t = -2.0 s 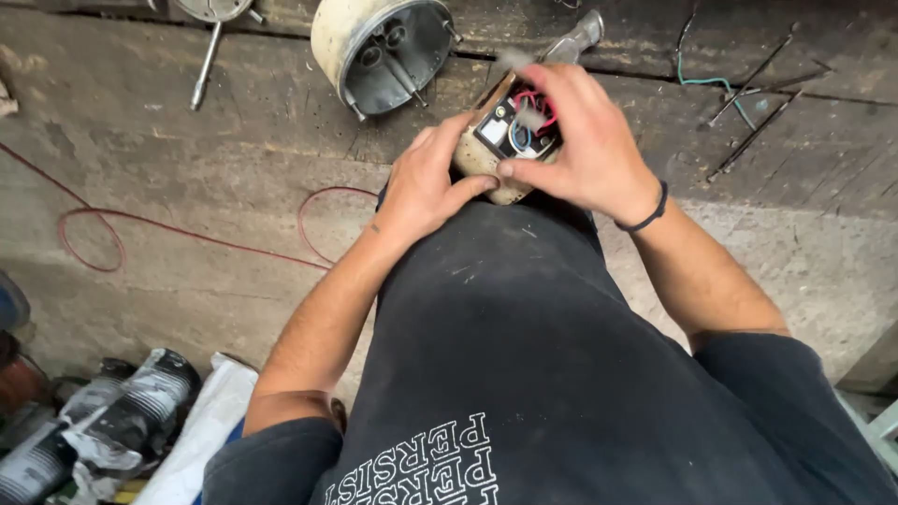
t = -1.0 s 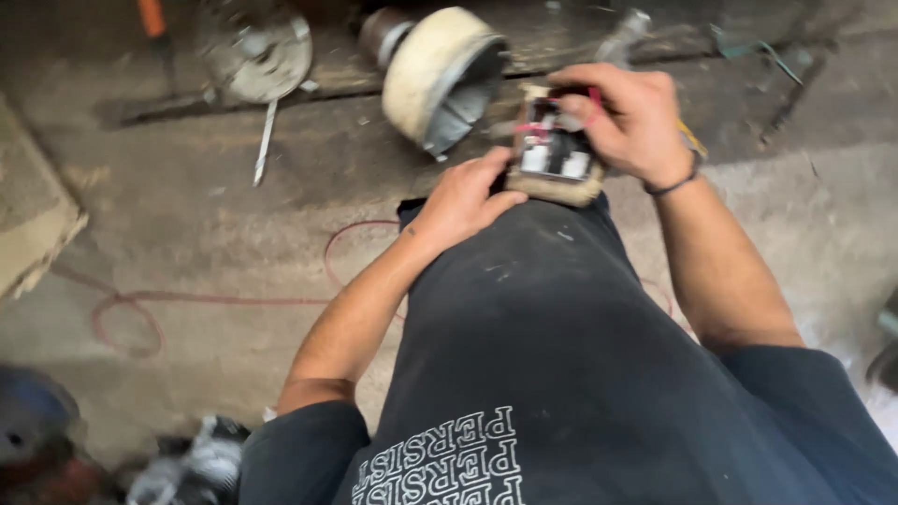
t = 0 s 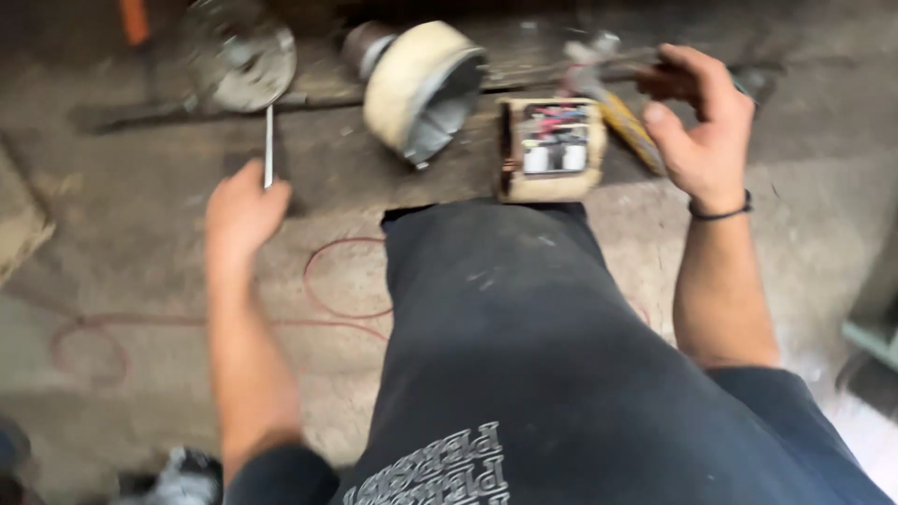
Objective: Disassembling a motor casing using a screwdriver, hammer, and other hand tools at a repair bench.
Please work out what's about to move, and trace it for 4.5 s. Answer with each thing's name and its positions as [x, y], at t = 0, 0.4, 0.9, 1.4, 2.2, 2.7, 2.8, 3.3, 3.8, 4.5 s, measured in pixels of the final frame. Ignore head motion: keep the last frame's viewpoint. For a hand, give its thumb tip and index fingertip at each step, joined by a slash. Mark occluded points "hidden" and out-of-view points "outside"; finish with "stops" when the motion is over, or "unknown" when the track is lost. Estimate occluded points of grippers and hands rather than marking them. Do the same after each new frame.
cream motor body with wired terminal box: [551, 149] [551, 149] [551, 149] [557, 166] [559, 164] [557, 163] [559, 162] [545, 181] [568, 144] [524, 158]
silver T-handle socket wrench: [269, 143] [237, 154] [579, 114] [604, 101] [584, 78] [576, 115] [574, 119] [596, 104] [619, 89] [259, 142]
left hand: [277, 186]/[266, 198] [222, 232]/[236, 205] [561, 168]/[565, 160] [555, 140]/[574, 122] [555, 139]/[564, 126] [555, 137]/[567, 124] [551, 142]/[566, 119] [541, 135]/[547, 87] [579, 176]/[584, 82] [281, 165]/[279, 147]
right hand: [645, 106]/[665, 53] [695, 142]/[693, 108] [603, 208]/[628, 44] [594, 68]/[557, 40] [562, 56]/[521, 44] [567, 63]/[593, 35] [545, 90]/[558, 53] [552, 103]/[521, 108] [759, 0]/outside [538, 134]/[526, 97]

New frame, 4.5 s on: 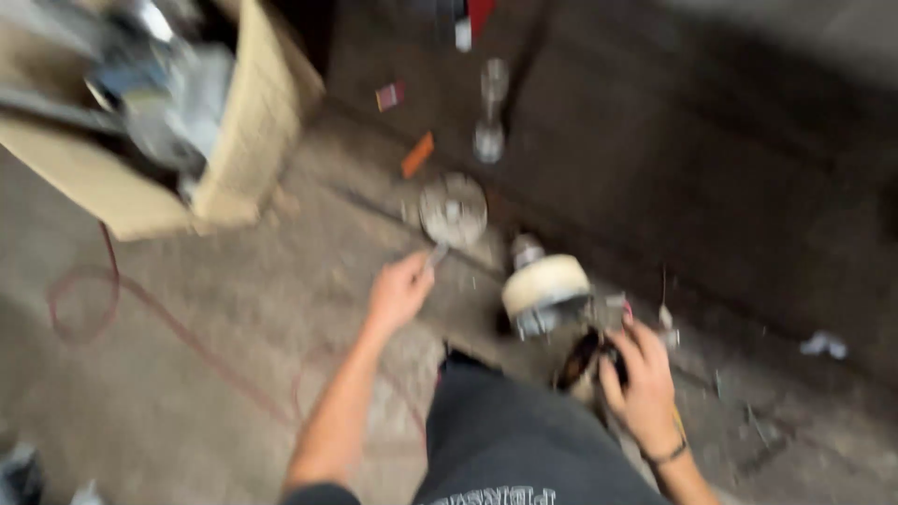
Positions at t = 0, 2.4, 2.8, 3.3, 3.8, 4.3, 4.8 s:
cream motor body with wired terminal box: [592, 368] [622, 341] [637, 384] [637, 384] [628, 387] [620, 383] [605, 382]
silver T-handle socket wrench: [436, 255] [457, 270] stops
T-handle wrench with dark gray grip: hidden outside [559, 317] [619, 364] [645, 350] [610, 315] [595, 328]
left hand: [429, 274]/[433, 264] outside [579, 337]/[592, 331] [620, 363]/[644, 366] [602, 353]/[621, 352] [598, 340]/[613, 337] [590, 358]/[567, 359]
right hand: [607, 359]/[610, 333] [615, 322]/[627, 309] [530, 368]/[563, 317] [655, 395]/[667, 356] [642, 331]/[666, 337] [627, 289]/[639, 308] [645, 313]/[632, 326]

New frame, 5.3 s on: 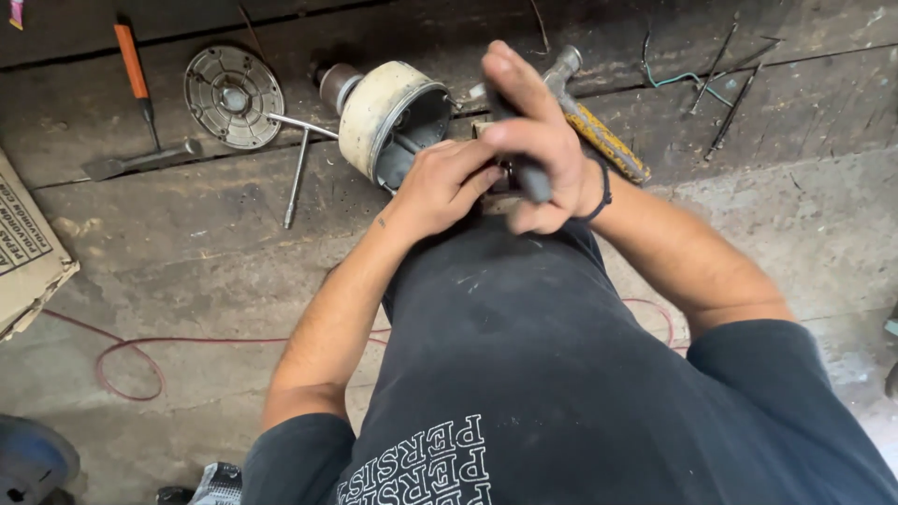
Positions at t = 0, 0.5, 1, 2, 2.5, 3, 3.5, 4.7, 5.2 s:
cream motor body with wired terminal box: [500, 185] [510, 201] [515, 174] [531, 188] [521, 188] [514, 166] [530, 181] [535, 183] [539, 192]
T-handle wrench with dark gray grip: [519, 154] [499, 135] [486, 130] [477, 111] [488, 116] [514, 110] [530, 113] [487, 139] [524, 95]
left hand: [498, 170]/[508, 148] [492, 167]/[494, 152] [485, 163]/[484, 152] [480, 155]/[453, 164] [497, 158]/[467, 169] [495, 157]/[502, 141] [504, 154]/[509, 148] [524, 152]/[504, 159] [522, 149]/[515, 147]
right hand: [522, 225]/[483, 136] [506, 82]/[462, 51] [523, 230]/[501, 91] [513, 44]/[477, 146] [605, 111]/[484, 77] [512, 184]/[523, 77] [546, 87]/[542, 39] [542, 139]/[518, 146] [525, 155]/[538, 97]

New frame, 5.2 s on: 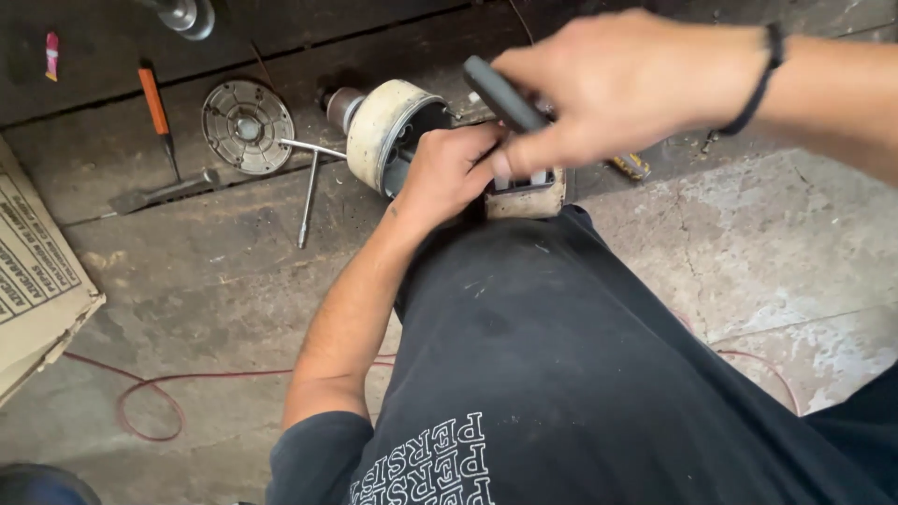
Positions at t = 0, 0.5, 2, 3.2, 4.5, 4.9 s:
T-handle wrench with dark gray grip: [505, 101] [515, 116] [495, 105] [499, 126] [516, 108] [503, 149]
left hand: [510, 153]/[504, 153] [510, 155]/[504, 151] [496, 153]/[474, 160] [500, 157]/[490, 155] [506, 156]/[501, 145] [499, 157]/[491, 155]
right hand: [508, 153]/[517, 100] [494, 102]/[537, 90] [502, 165]/[537, 111] [486, 133]/[550, 92] [487, 137]/[572, 103] [491, 141]/[446, 113]

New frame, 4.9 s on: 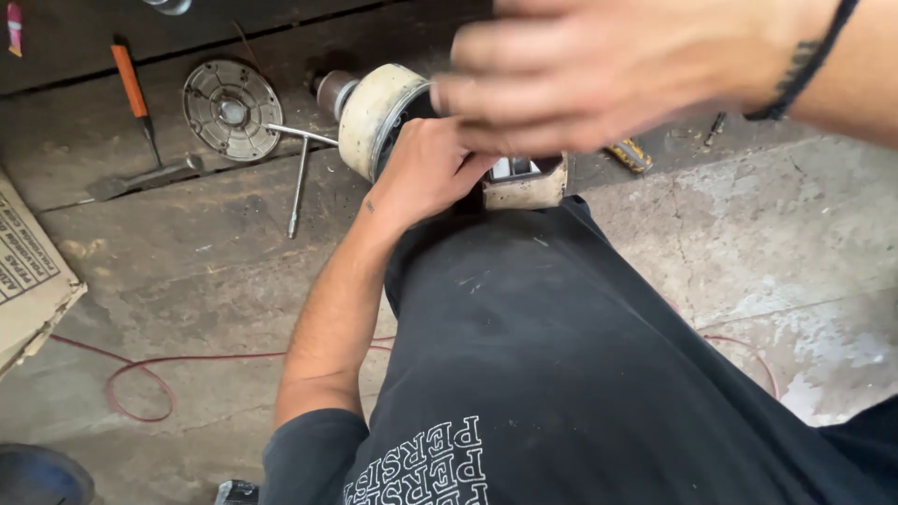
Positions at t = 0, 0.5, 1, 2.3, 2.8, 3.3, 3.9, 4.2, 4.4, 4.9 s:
cream motor body with wired terminal box: [526, 174] [526, 167] [522, 165] [518, 174] [518, 174] [513, 167] [522, 164] [525, 158] [523, 157] [525, 149]
T-handle wrench with dark gray grip: [508, 140] [575, 138] [535, 78] [513, 119] [542, 93] [546, 108] [575, 87] [622, 68] [640, 63] [665, 56]
left hand: [502, 146]/[493, 144] [516, 140]/[511, 138] [513, 132]/[501, 129] [504, 147]/[503, 138] [488, 142]/[503, 113] [479, 171]/[481, 138] [486, 161]/[488, 141] [493, 154]/[483, 148] [479, 159]/[471, 164] [484, 146]/[470, 149]
right hand: [498, 134]/[450, 102] [533, 126]/[528, 110] [584, 65]/[548, 37] [511, 130]/[505, 109] [521, 122]/[512, 97] [522, 132]/[509, 99] [557, 110]/[543, 83] [603, 85]/[610, 41] [629, 73]/[635, 31] [655, 65]/[657, 28]

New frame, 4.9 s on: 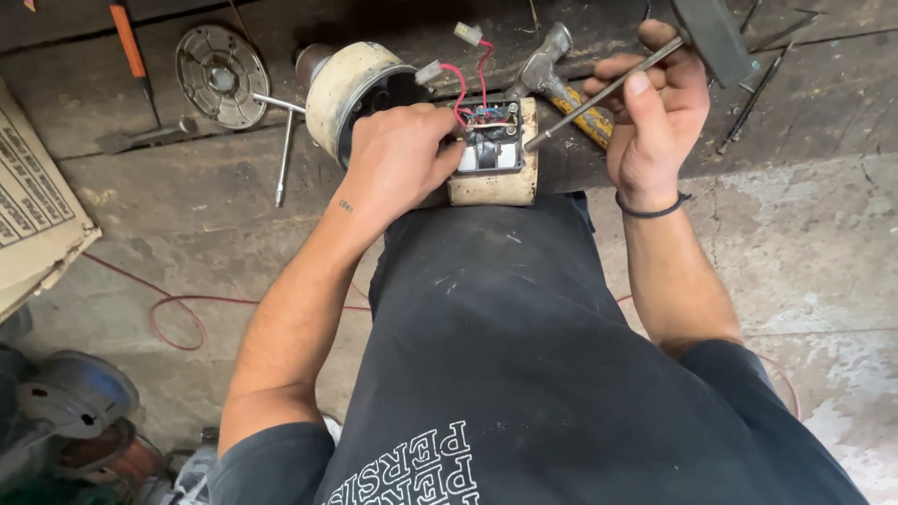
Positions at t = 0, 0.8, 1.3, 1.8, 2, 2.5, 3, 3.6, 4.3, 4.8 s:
T-handle wrench with dark gray grip: [648, 65] [536, 185] [667, 56] [584, 47] [541, 43] [514, 31] [543, 26] [540, 2] [573, 25] [535, 12]
left hand: [453, 143]/[440, 145] [412, 173]/[428, 149] [471, 160]/[484, 162] [480, 148]/[500, 106] [480, 147]/[498, 117] [485, 138]/[487, 112] [519, 119]/[512, 113] [521, 106]/[499, 111] [520, 118]/[500, 113] [519, 112]/[507, 98]
right hand: [632, 75]/[645, 32] [536, 170]/[520, 175] [708, 73]/[577, 79] [616, 61]/[521, 70] [538, 65]/[491, 76] [554, 33]/[465, 77] outside/[522, 73] outside/[524, 37] outside/[514, 61] [580, 48]/[559, 26]

